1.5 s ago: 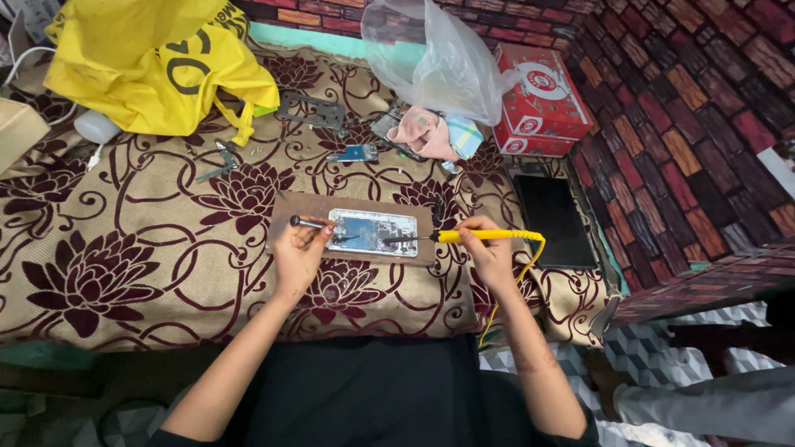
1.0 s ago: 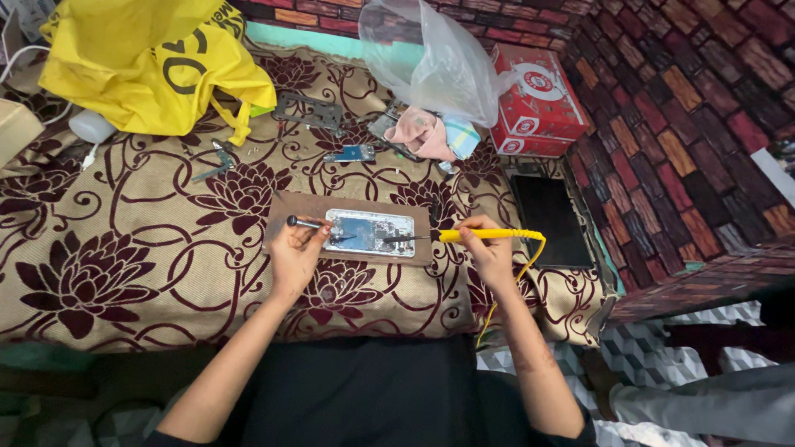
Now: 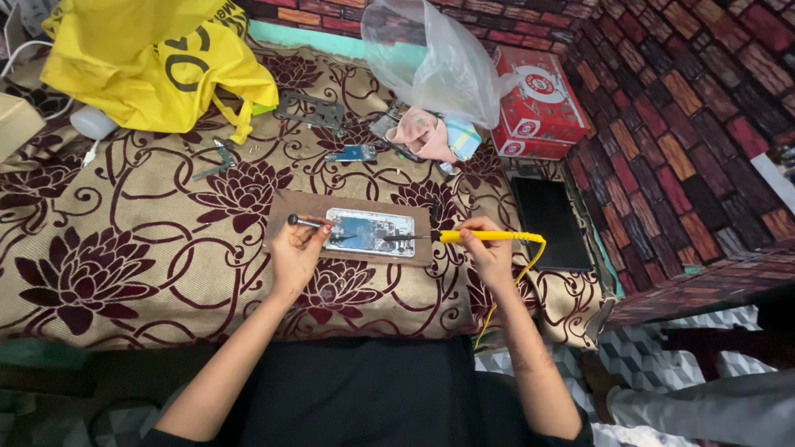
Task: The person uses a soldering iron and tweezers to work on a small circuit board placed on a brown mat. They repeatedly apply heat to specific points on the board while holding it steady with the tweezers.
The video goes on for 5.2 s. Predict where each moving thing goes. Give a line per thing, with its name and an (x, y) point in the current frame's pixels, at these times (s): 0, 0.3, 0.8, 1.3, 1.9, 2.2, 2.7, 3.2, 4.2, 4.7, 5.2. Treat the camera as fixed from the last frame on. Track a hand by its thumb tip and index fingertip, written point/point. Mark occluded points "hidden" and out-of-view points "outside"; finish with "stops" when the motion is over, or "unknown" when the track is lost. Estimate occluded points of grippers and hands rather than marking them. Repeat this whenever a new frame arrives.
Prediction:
right hand: (463, 230)/(460, 229) (458, 231)/(456, 230) (462, 230)/(459, 229) (448, 237)/(449, 237) stops

